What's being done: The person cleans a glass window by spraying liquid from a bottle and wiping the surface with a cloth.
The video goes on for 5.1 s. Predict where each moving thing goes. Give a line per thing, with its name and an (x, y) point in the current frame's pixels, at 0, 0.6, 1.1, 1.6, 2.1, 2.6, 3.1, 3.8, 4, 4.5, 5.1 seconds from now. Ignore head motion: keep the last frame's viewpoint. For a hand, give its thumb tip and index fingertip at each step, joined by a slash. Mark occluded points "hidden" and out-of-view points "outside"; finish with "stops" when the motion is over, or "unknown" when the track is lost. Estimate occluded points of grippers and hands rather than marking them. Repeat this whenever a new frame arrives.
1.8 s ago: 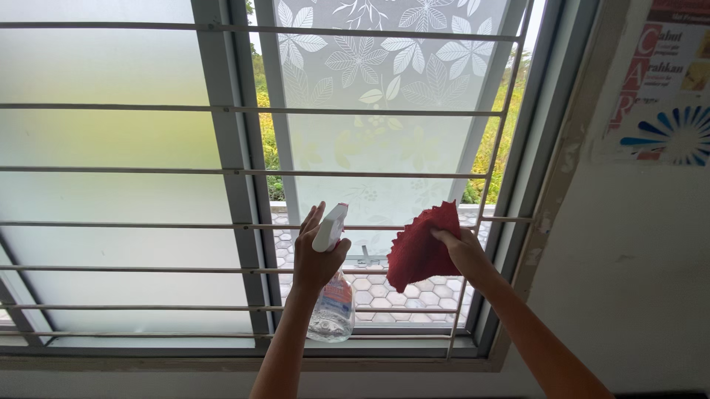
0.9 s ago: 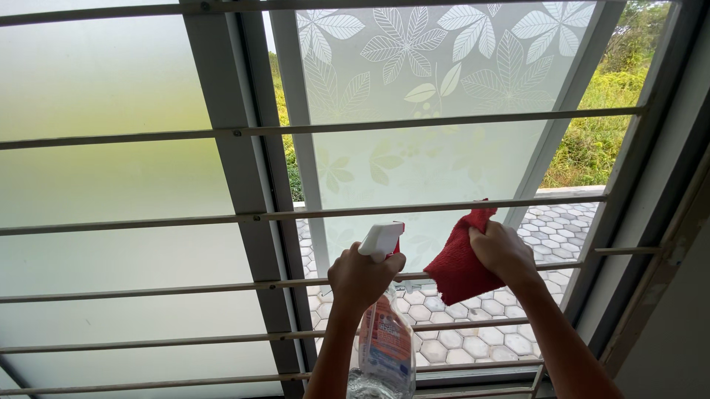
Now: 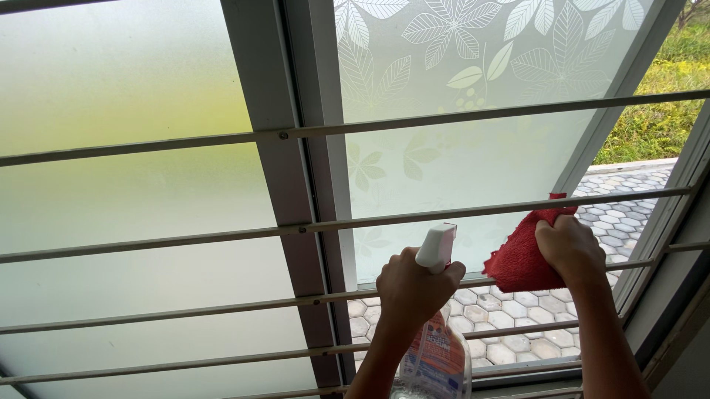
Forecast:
clear spray bottle with white trigger head: (435, 332) (451, 331) (459, 287) (459, 281) (434, 353) (408, 332) (409, 326) (412, 325) (410, 325) (405, 313) (410, 309)
red cleaning cloth: (525, 250) (522, 229) (521, 222) (519, 217) (505, 106) (514, 83) (392, 166) (381, 167) (412, 143) (438, 118) (439, 124)
left hand: (455, 271)/(443, 284) (470, 288)/(467, 235) (432, 212)/(436, 196) (435, 213)/(433, 192) (434, 303)/(419, 267) (416, 273)/(408, 262) (422, 267)/(417, 266) (420, 262)/(414, 268) (420, 262)/(410, 270) (425, 267)/(401, 259) (425, 264)/(408, 269)
right hand: (544, 223)/(552, 232) (536, 201)/(531, 200) (535, 195)/(534, 201) (537, 188)/(531, 196) (472, 132)/(490, 94) (468, 120)/(483, 82) (395, 193)/(369, 179) (392, 191)/(369, 176) (413, 168)/(389, 155) (428, 154)/(415, 136) (431, 160)/(421, 144)

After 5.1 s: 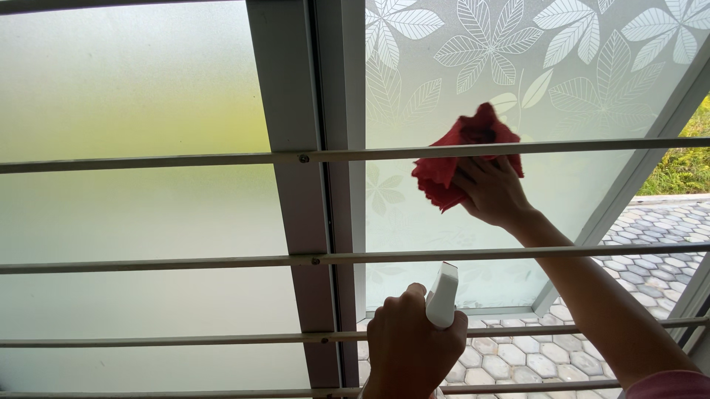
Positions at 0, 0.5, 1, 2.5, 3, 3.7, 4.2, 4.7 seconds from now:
clear spray bottle with white trigger head: (430, 368) (429, 380) outside outside outside stops
red cleaning cloth: (466, 155) (547, 124) (498, 119) (587, 132) (449, 157) (420, 205) (563, 142) (601, 139)
left hand: (450, 316)/(429, 319) (457, 321)/(433, 330) (454, 331)/(438, 342) (480, 344)/(460, 368) (479, 344)/(461, 367) (485, 344)/(467, 360) stops
right hand: (455, 193)/(446, 175) (491, 162)/(495, 131) (462, 162)/(472, 123) (518, 158)/(541, 123) (446, 188)/(431, 160) (420, 227)/(394, 219) (499, 167)/(521, 141) (541, 159)/(581, 127)

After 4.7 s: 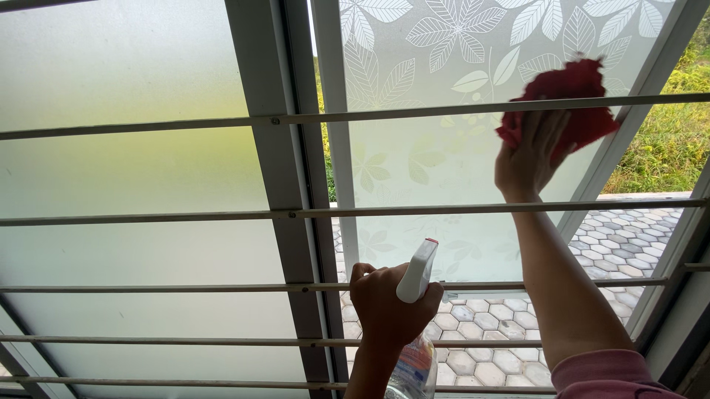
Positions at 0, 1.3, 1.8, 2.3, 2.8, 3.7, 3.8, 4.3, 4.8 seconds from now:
clear spray bottle with white trigger head: (413, 337) (411, 338) (411, 340) (409, 343) (409, 343) (410, 340) (410, 340) (406, 349) (408, 354)
red cleaning cloth: (560, 109) (385, 192) (394, 179) (464, 129) (502, 103) (532, 184) (497, 181) (419, 244) (475, 257)
right hand: (509, 130)/(542, 98) (388, 207)/(371, 191) (408, 197)/(388, 184) (444, 168)/(435, 146) (459, 141)/(464, 103) (502, 156)/(529, 167) (464, 164)/(488, 180) (433, 231)/(402, 225) (506, 250)/(493, 216)

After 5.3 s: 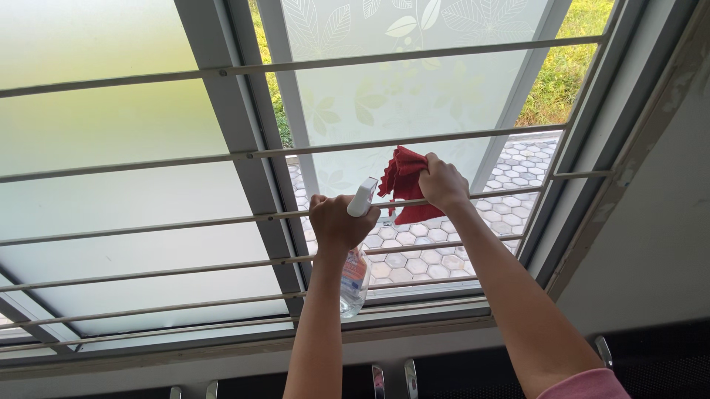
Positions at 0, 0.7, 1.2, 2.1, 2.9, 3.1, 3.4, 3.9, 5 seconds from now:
clear spray bottle with white trigger head: (355, 255) (341, 242) (334, 231) outside outside outside outside outside outside
red cleaning cloth: (408, 185) (413, 205) (384, 123) outside outside outside outside outside outside
left hand: (372, 206)/(363, 216) (360, 192)/(353, 202) (360, 181)/(352, 192) outside outside outside outside outside outside
right hand: (426, 168)/(426, 164) (423, 183)/(424, 187) (407, 142)/(396, 117) outside outside outside outside outside outside

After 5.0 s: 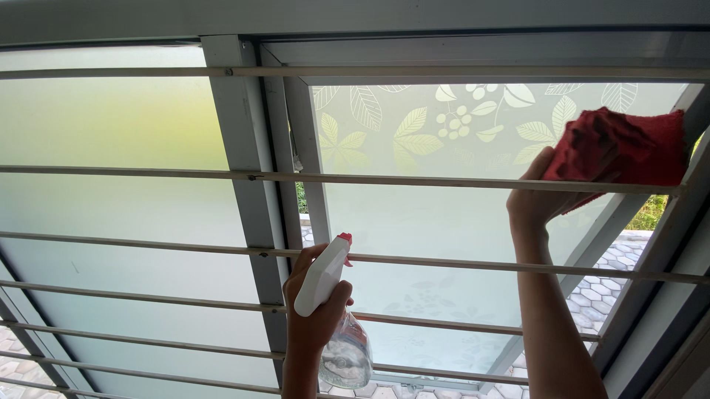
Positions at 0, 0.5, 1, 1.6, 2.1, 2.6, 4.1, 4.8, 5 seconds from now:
red cleaning cloth: (616, 152) (366, 180) (538, 124) (570, 146) (366, 136) (617, 151) (411, 160) (394, 162) (420, 179)
right hand: (512, 153)/(552, 138) (346, 205)/(340, 178) (463, 137)/(505, 119) (484, 165)/(515, 135) (338, 160)/(337, 140) (523, 158)/(546, 131) (379, 195)/(375, 168) (380, 193)/(373, 170) (414, 203)/(395, 180)

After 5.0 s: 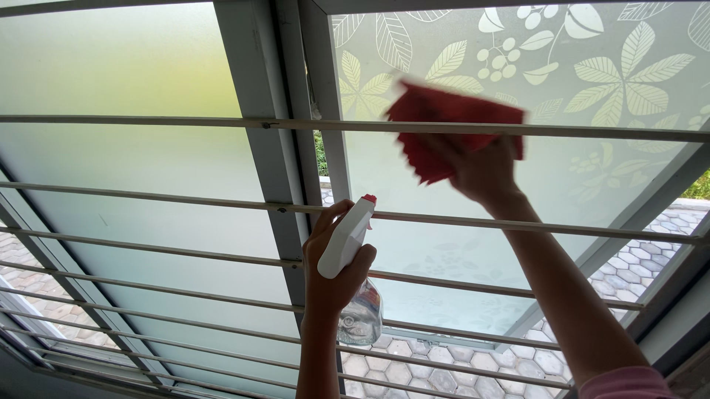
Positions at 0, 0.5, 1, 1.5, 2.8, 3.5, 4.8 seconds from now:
clear spray bottle with white trigger head: (355, 282) (379, 311) (451, 300) (436, 316) (361, 334) (360, 316) (366, 308)
red cleaning cloth: (453, 127) (579, 128) (573, 139) (527, 135) (447, 65) (400, 205) (615, 126)
left hand: (367, 247)/(364, 218) (371, 290)/(367, 250) (414, 244)/(410, 226) (404, 260)/(395, 224) (376, 303)/(363, 282) (373, 283)/(365, 263) (374, 277)/(368, 258)
right hand: (444, 156)/(424, 129) (523, 150)/(528, 115) (524, 164)/(534, 127) (484, 163)/(491, 128) (394, 124)/(386, 102) (415, 198)/(385, 192) (538, 160)/(571, 123)

